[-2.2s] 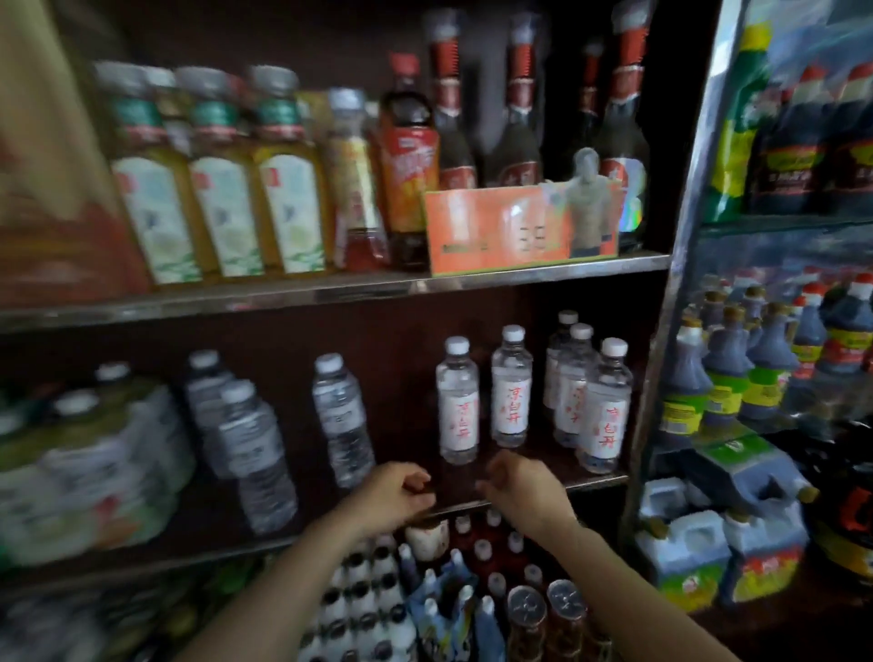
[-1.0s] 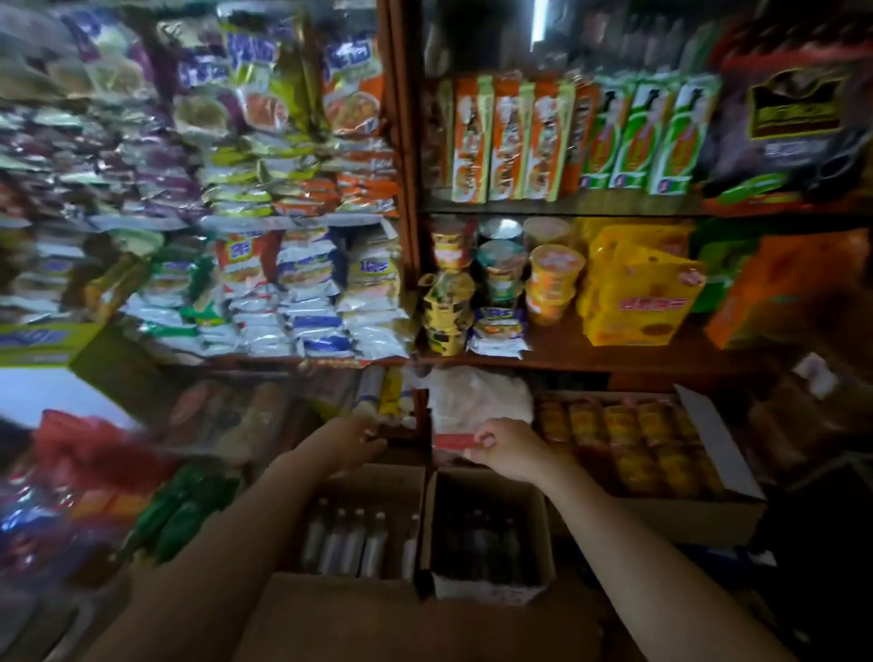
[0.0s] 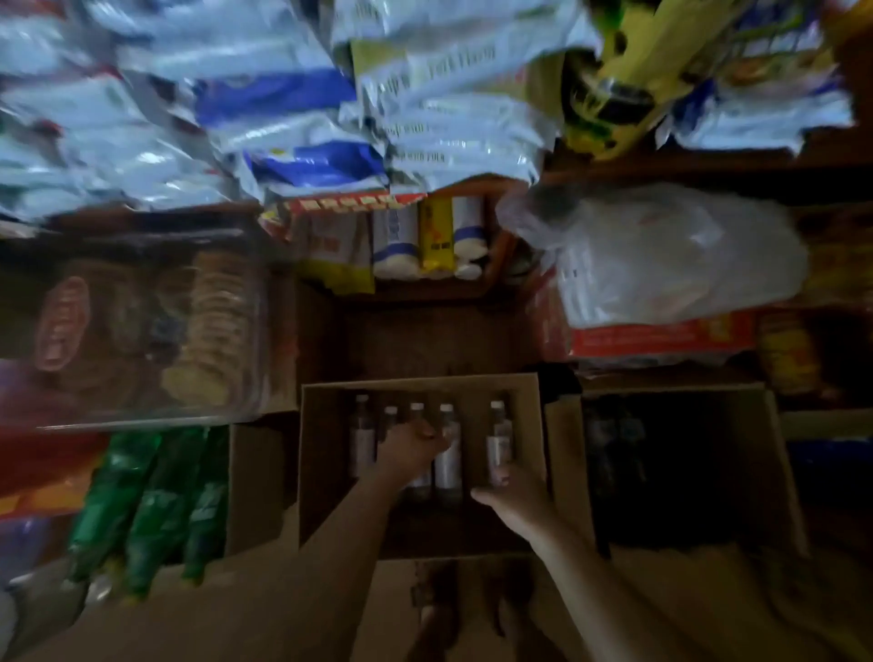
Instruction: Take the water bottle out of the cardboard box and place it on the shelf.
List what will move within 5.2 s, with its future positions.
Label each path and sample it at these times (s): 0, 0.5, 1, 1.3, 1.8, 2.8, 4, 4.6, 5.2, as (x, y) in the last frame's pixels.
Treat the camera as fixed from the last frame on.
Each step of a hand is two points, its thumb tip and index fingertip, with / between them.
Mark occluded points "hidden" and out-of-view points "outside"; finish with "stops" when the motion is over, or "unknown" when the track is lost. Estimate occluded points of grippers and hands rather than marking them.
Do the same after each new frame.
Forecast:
clear water bottle with white and red label: (447, 457) (447, 457) (447, 452) (443, 456) (489, 463) hidden hidden hidden hidden

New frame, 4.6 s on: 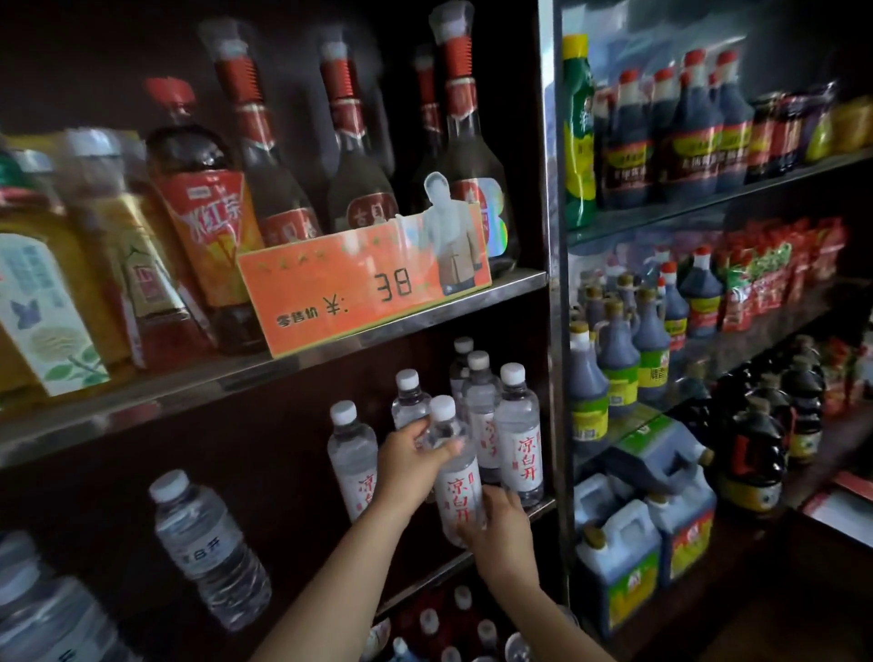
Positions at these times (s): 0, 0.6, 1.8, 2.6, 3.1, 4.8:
clear water bottle with white and red label: (456, 475) (455, 439) (440, 416) (440, 452) stops
left hand: (465, 439)/(457, 421) (455, 404)/(449, 371) (434, 374)/(423, 334) outside unknown
right hand: (459, 520)/(472, 492) (453, 482)/(470, 468) (444, 468)/(448, 443) outside unknown

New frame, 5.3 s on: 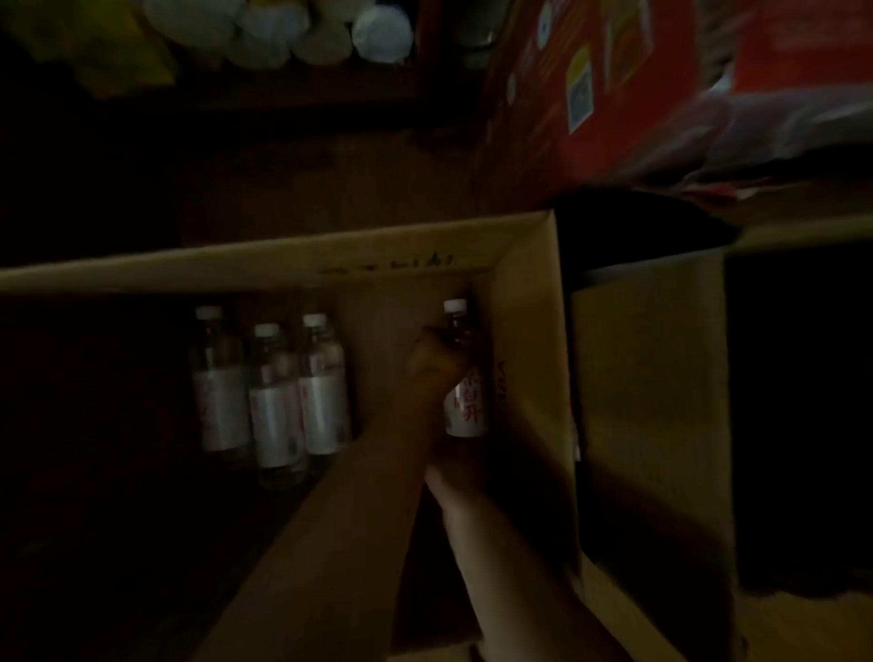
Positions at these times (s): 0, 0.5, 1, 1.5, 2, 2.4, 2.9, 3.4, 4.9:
clear water bottle with white and red label: (450, 391) (438, 390) (317, 442) hidden hidden hidden hidden hidden hidden

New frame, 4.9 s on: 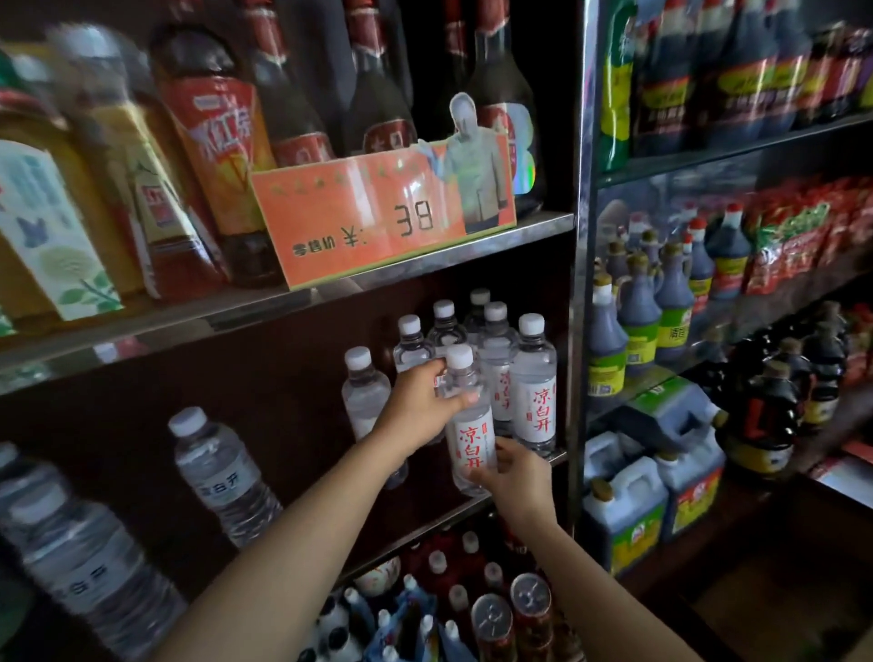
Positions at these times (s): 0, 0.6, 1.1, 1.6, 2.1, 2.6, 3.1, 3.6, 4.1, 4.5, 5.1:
clear water bottle with white and red label: (468, 423) (466, 388) (467, 385) (455, 384) stops
left hand: (479, 393)/(470, 371) (478, 356)/(458, 346) (472, 350)/(450, 331) (341, 566)/(331, 516) unknown
right hand: (464, 473)/(477, 449) (470, 425)/(483, 416) (470, 422)/(485, 412) (401, 520)/(414, 482) unknown

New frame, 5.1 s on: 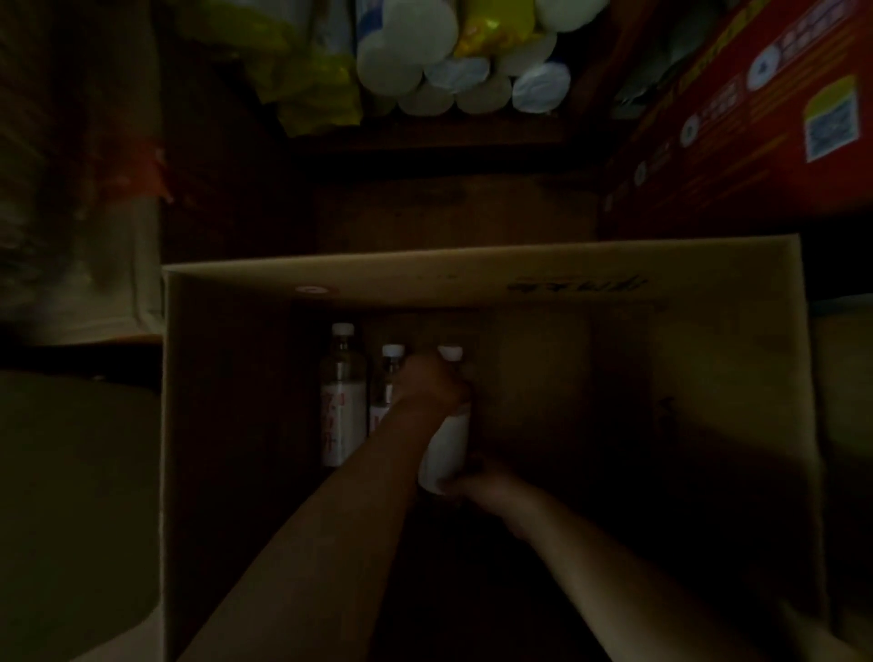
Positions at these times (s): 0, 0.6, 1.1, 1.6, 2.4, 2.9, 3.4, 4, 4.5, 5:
clear water bottle with white and red label: (446, 426) (506, 468) hidden hidden hidden hidden hidden hidden hidden hidden
left hand: (463, 385)/(446, 374) (509, 402)/(488, 390) unknown
right hand: (433, 485)/(452, 458) (522, 570)/(534, 466) unknown

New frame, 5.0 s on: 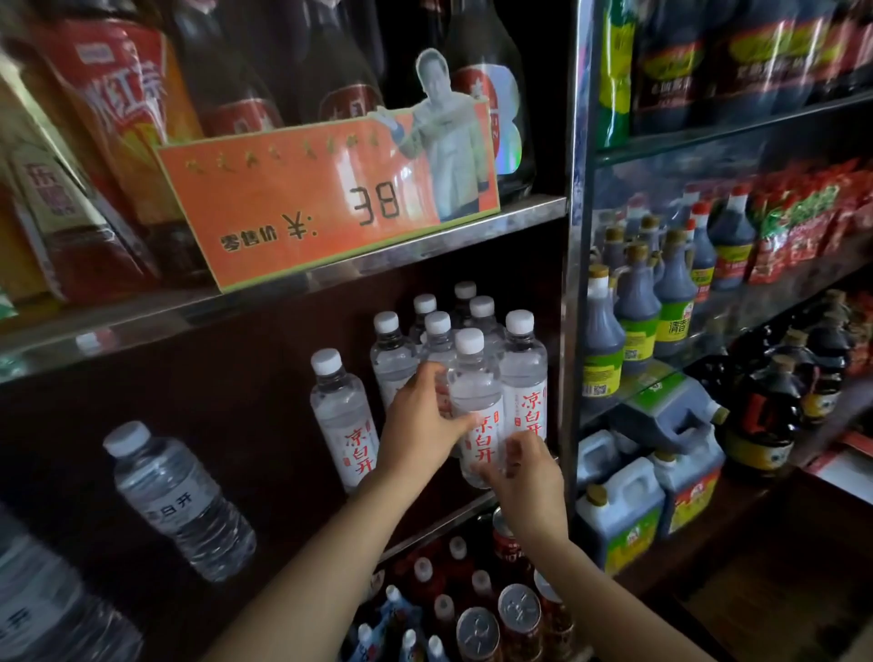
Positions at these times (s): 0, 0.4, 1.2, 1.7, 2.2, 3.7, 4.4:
clear water bottle with white and red label: (477, 410) (481, 410) (482, 463) hidden hidden hidden hidden
left hand: (483, 417)/(454, 371) (482, 417)/(457, 413) outside unknown
right hand: (477, 467)/(505, 458) (484, 461)/(505, 445) outside unknown

